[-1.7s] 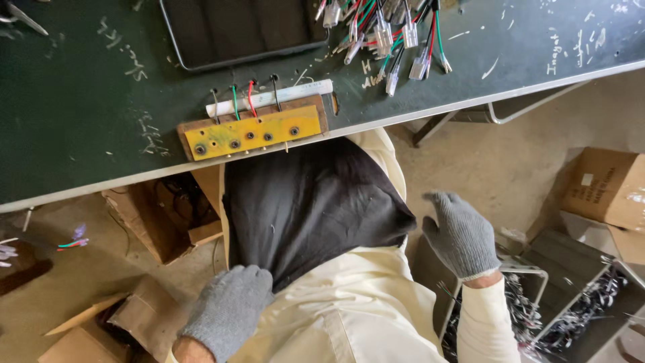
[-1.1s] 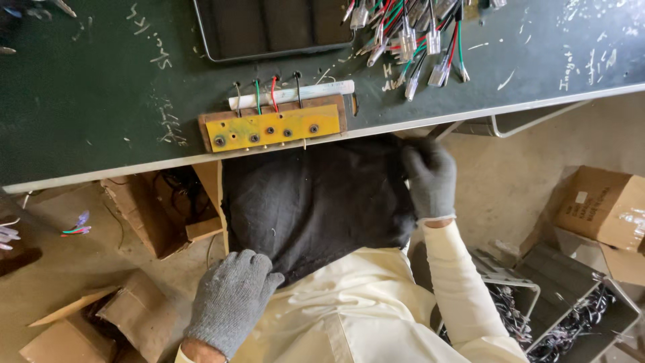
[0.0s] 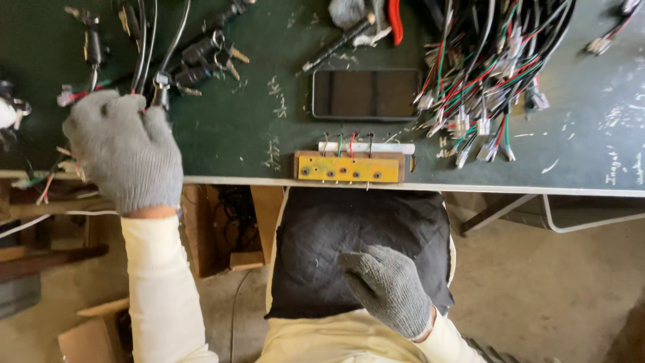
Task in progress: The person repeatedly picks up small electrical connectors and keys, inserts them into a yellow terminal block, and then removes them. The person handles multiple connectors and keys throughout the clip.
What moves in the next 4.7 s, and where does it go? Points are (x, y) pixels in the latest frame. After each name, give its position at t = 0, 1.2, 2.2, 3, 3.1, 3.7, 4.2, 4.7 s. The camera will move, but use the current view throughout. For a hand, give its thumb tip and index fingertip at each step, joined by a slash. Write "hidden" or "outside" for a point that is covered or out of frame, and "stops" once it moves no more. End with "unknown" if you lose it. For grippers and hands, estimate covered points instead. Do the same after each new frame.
ignition switch with keys and wires: hidden hidden (391, 325) (397, 239) (396, 242) (400, 255) (384, 240) (382, 242)
right hand: (346, 274)/(345, 259) (380, 281)/(380, 248) (364, 341)/(361, 335) (376, 250)/(378, 250) (374, 253)/(376, 253) (376, 264)/(371, 236) (371, 257)/(370, 235) (370, 255)/(367, 246)

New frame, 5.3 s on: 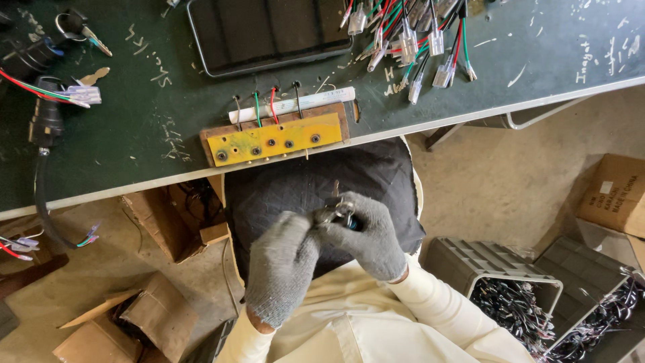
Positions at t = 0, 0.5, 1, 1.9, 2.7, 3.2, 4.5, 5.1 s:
ignition switch with keys and wires: (343, 215) (342, 214) (346, 214) (339, 218) (345, 207) (341, 203) (342, 168) (343, 167)
left hand: (312, 235)/(314, 224) (311, 233)/(307, 232) (309, 231)/(304, 231) (310, 230)/(306, 229) (297, 222)/(295, 212) (286, 219)/(284, 214) (251, 179)/(247, 188) (247, 175)/(245, 184)
right hand: (322, 230)/(322, 217) (323, 231)/(327, 220) (324, 230)/(327, 220) (322, 234)/(322, 219) (341, 211)/(329, 196) (324, 220)/(312, 193) (309, 169)/(309, 163) (307, 167)/(306, 165)

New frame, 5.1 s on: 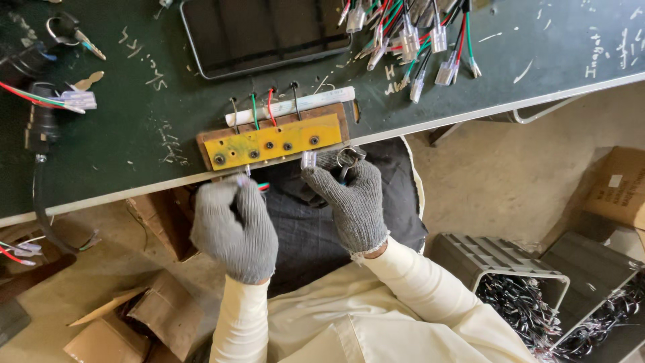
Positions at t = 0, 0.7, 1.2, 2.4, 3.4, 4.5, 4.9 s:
ignition switch with keys and wires: (346, 167) (343, 169) (343, 168) (323, 260) (305, 247) (300, 241) (351, 281)
left hand: (249, 178)/(247, 187) (285, 176)/(276, 184) (281, 173)/(275, 181) (327, 258)/(313, 242) (299, 253)/(283, 240) (308, 261)/(301, 243) (359, 294)/(346, 246)
right hand: (309, 168)/(308, 166) (306, 171)/(304, 164) (306, 171)/(305, 164) (299, 270)/(286, 228) (283, 265)/(282, 248) (297, 264)/(291, 249) (352, 288)/(356, 285)

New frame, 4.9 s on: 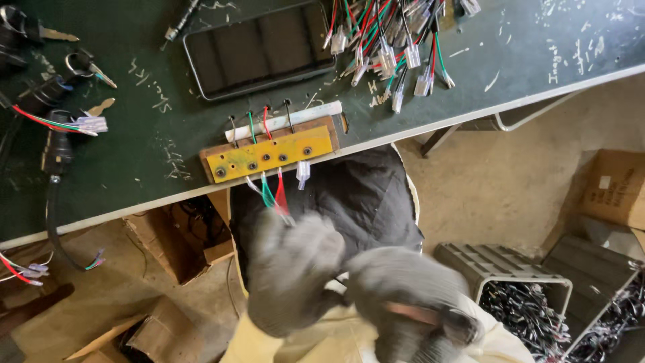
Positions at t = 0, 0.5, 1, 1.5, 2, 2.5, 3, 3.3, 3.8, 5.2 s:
ignition switch with keys and wires: (20, 110) (20, 110) (20, 110) outside (475, 182) (382, 244) (390, 221) (392, 227) (390, 218) (369, 227)
left hand: (355, 294)/(340, 248) (415, 144)/(398, 95) (87, 110)/(57, 102) outside (311, 238)/(299, 229) (284, 238)/(281, 229) (317, 251)/(309, 241) (318, 248)/(316, 237) (312, 243)/(306, 235) (318, 245)/(317, 239)
right hand: (349, 293)/(353, 290) (447, 269)/(523, 173) (365, 217)/(366, 164) (346, 247)/(335, 216) (530, 187)/(478, 171) (340, 272)/(329, 264) (344, 229)/(344, 219) (350, 237)/(347, 215) (359, 224)/(362, 219) (330, 242)/(333, 233)

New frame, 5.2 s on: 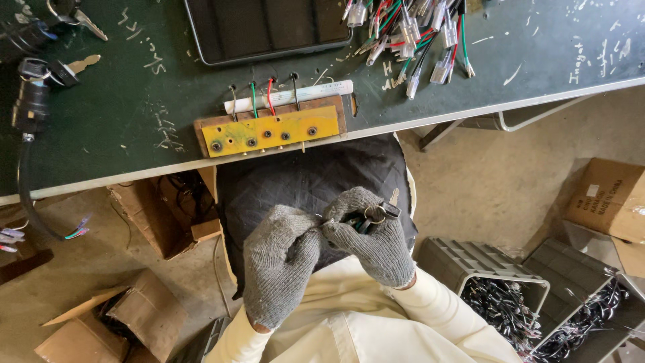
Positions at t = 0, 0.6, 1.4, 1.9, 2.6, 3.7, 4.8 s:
ignition switch with keys and wires: (371, 216) (373, 216) (371, 216) (366, 215) (368, 217) (355, 196) (345, 167)
left hand: (315, 230)/(315, 223) (317, 231)/(314, 224) (312, 228)/(306, 225) (310, 226)/(304, 224) (308, 228)/(303, 226) (290, 212)/(286, 203) (274, 197)/(272, 197)
right hand: (327, 228)/(331, 219) (333, 226)/(335, 217) (330, 228)/(334, 219) (324, 234)/(327, 217) (322, 231)/(325, 222) (328, 206)/(318, 194) (305, 162)/(302, 174)

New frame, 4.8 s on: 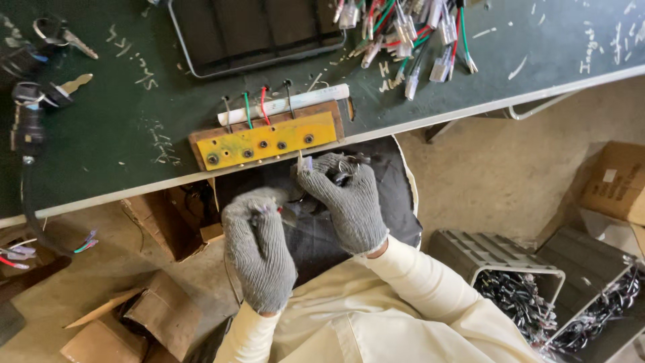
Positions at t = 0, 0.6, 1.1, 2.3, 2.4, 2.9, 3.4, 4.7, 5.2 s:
ignition switch with keys and wires: (345, 171) (347, 170) (346, 171) (345, 170) (344, 169) (346, 169) (345, 169) (358, 176) (323, 255)
left hand: (274, 206)/(272, 205) (243, 178)/(238, 187) (248, 175)/(238, 181) (283, 163)/(274, 169) (279, 162)/(271, 170) (269, 176)/(261, 186) (255, 175)/(248, 181) (253, 172)/(243, 185) (328, 265)/(308, 245)
right hand: (304, 168)/(302, 179) (301, 170)/(301, 169) (301, 171)/(300, 171) (300, 170)/(298, 168) (299, 170)/(297, 169) (300, 171)/(299, 167) (300, 172)/(298, 169) (314, 180)/(318, 177) (295, 259)/(283, 235)

